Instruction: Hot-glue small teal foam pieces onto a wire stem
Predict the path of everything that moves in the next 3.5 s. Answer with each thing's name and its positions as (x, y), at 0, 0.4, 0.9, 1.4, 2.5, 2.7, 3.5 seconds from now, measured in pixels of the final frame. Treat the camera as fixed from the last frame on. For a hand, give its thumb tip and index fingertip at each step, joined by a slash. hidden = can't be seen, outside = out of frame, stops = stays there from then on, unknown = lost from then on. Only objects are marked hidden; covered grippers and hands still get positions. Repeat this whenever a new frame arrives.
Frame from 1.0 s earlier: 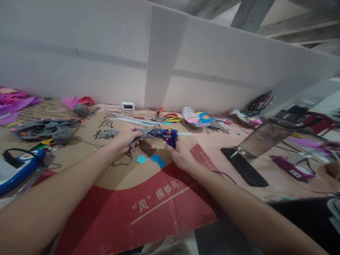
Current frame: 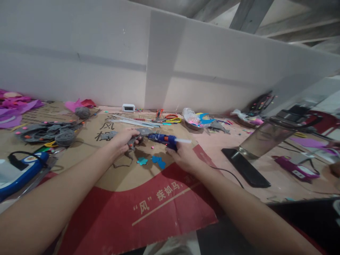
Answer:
blue hot glue gun: (166, 140) (172, 136) (174, 140) hidden hidden hidden hidden
left hand: (140, 134)/(139, 132) (136, 130)/(136, 128) (136, 130)/(136, 127) (140, 132)/(140, 130) (148, 136)/(151, 133) stops
right hand: (166, 147)/(164, 141) (173, 140)/(177, 142) (152, 149)/(150, 150) (155, 131)/(153, 130) (153, 133)/(151, 132) stops

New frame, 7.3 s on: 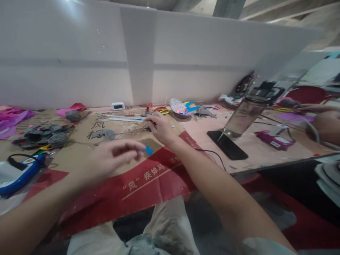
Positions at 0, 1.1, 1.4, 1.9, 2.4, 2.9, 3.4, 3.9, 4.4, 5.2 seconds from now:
blue hot glue gun: hidden (165, 131) (165, 131) (165, 131) (165, 131) (165, 131) (165, 131) (165, 131) (162, 129) (158, 127)
teal foam flower: hidden (138, 130) (134, 127) (101, 115) (114, 123) (128, 133) (129, 136) (130, 129) stops
gray yarn strand: (115, 157) (115, 157) (115, 157) (110, 158) (111, 159) (124, 140) (134, 129) (127, 138) (128, 139) (125, 143)
left hand: (135, 149)/(138, 146) (140, 129)/(136, 131) (132, 124)/(130, 127) (103, 114)/(100, 115) (116, 122)/(111, 122) (132, 132)/(129, 134) (131, 136)/(129, 137) (133, 127)/(130, 128) (135, 132)/(131, 135) (133, 132)/(129, 134)
right hand: (150, 121)/(144, 122) (140, 131)/(142, 134) (141, 129)/(142, 134) (124, 133)/(122, 135) (126, 138)/(124, 141) (130, 133)/(130, 136) (142, 116)/(146, 122) (127, 135)/(131, 140) (135, 123)/(141, 133) (158, 134)/(159, 133)

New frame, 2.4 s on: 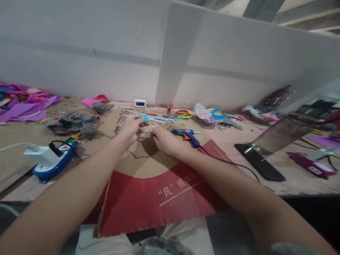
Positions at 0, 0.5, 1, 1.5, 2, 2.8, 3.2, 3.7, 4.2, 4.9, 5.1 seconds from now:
blue hot glue gun: (188, 135) (188, 135) (188, 135) (188, 135) (187, 133) (185, 129) (189, 123) (186, 127) (184, 128) stops
teal foam flower: (144, 118) (160, 132) (158, 135) (165, 128) (167, 132) (163, 129) stops
gray yarn strand: (139, 155) (158, 139) (171, 128) (165, 137) (167, 138) (159, 141) (156, 141) (154, 142) (153, 144) (154, 144) (156, 142)
left hand: (147, 118)/(143, 118) (164, 131)/(161, 133) (160, 135)/(159, 135) (171, 127)/(166, 127) (170, 131)/(166, 134) (167, 131)/(161, 133) (162, 131)/(158, 132) stops
right hand: (155, 136)/(151, 138) (163, 132)/(162, 135) (183, 116)/(184, 123) (163, 134)/(165, 139) (176, 123)/(177, 134) (189, 136)/(190, 136) (188, 133)/(190, 126) (184, 137)/(183, 131) (182, 139)/(181, 132) (183, 138)/(182, 130) (182, 137)/(181, 134)

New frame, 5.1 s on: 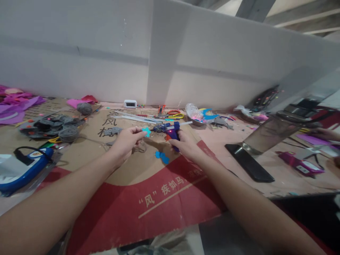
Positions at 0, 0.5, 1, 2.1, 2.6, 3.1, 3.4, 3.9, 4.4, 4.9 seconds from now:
blue hot glue gun: (171, 131) (168, 132) (180, 134) stops
teal foam flower: (146, 132) (144, 130) (142, 129) (147, 134) (150, 136) stops
gray yarn strand: (140, 147) (139, 148) (139, 141) (151, 139) (152, 140) (152, 141) (152, 141) stops
left hand: (148, 133)/(144, 134) (146, 129)/(144, 130) (145, 129)/(141, 131) (150, 134)/(149, 135) (156, 136)/(153, 136) (156, 135)/(154, 136) (156, 135)/(152, 136) (156, 136)/(152, 137) stops
right hand: (169, 140)/(169, 137) (171, 133)/(171, 133) (143, 138)/(143, 140) (154, 133)/(152, 133) (155, 133)/(155, 134) (155, 132)/(155, 135) (155, 132)/(156, 135) (156, 130)/(158, 137) (156, 128)/(160, 137) (156, 125)/(158, 137)

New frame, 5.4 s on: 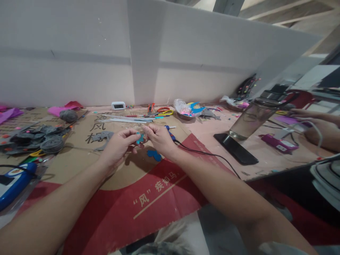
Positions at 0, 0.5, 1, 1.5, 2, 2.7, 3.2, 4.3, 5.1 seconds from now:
blue hot glue gun: (169, 131) (169, 131) (169, 131) (169, 131) (169, 131) (169, 131) (169, 131) (160, 125) (149, 123)
teal foam flower: (140, 138) (139, 138) (143, 138) (144, 138) (144, 140) (142, 142) (133, 134) (123, 124) (126, 126)
gray yarn strand: (141, 144) (139, 143) hidden hidden hidden hidden (128, 144) (118, 144) (120, 144)
left hand: (144, 135)/(141, 137) (142, 135)/(138, 136) (146, 136)/(143, 139) (145, 135)/(143, 137) (146, 137)/(142, 140) (145, 137)/(141, 142) (134, 132)/(131, 133) (120, 121)/(119, 121) (124, 123)/(122, 126)
right hand: (142, 126)/(148, 138) (141, 126)/(149, 138) (143, 124)/(148, 137) (143, 124)/(148, 137) (143, 125)/(149, 137) (141, 129)/(147, 139) (138, 134)/(141, 141) (160, 134)/(160, 133) (148, 134)/(146, 129)

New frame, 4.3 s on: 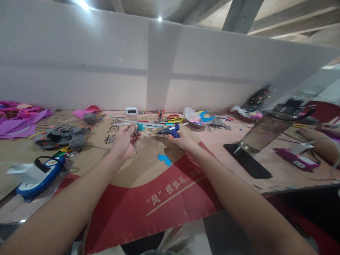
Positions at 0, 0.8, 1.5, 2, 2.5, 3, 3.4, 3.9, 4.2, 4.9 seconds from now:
blue hot glue gun: (172, 131) (164, 128) (163, 129) (163, 130) (168, 126) (169, 135) (175, 135) hidden hidden hidden
teal foam flower: (140, 127) (143, 130) (143, 131) (142, 130) (140, 129) (150, 133) (149, 133) (151, 136) (152, 136) (154, 138)
gray yarn strand: (135, 145) (136, 145) (137, 145) (137, 144) (135, 144) (147, 143) (148, 146) (150, 141) hidden hidden
left hand: (138, 125)/(137, 125) (141, 127)/(139, 130) (142, 127)/(140, 129) (142, 127)/(139, 128) (139, 126)/(137, 128) (148, 133)/(151, 133) (147, 133)/(149, 133) (152, 134)/(153, 133) (153, 135)/(154, 135) (158, 137)/(156, 137)
right hand: (171, 139)/(171, 138) (162, 138)/(160, 134) (162, 139)/(160, 134) (161, 139)/(159, 133) (165, 136)/(166, 131) (170, 135)/(176, 137) (146, 135)/(153, 133) (153, 132)/(154, 135) stops

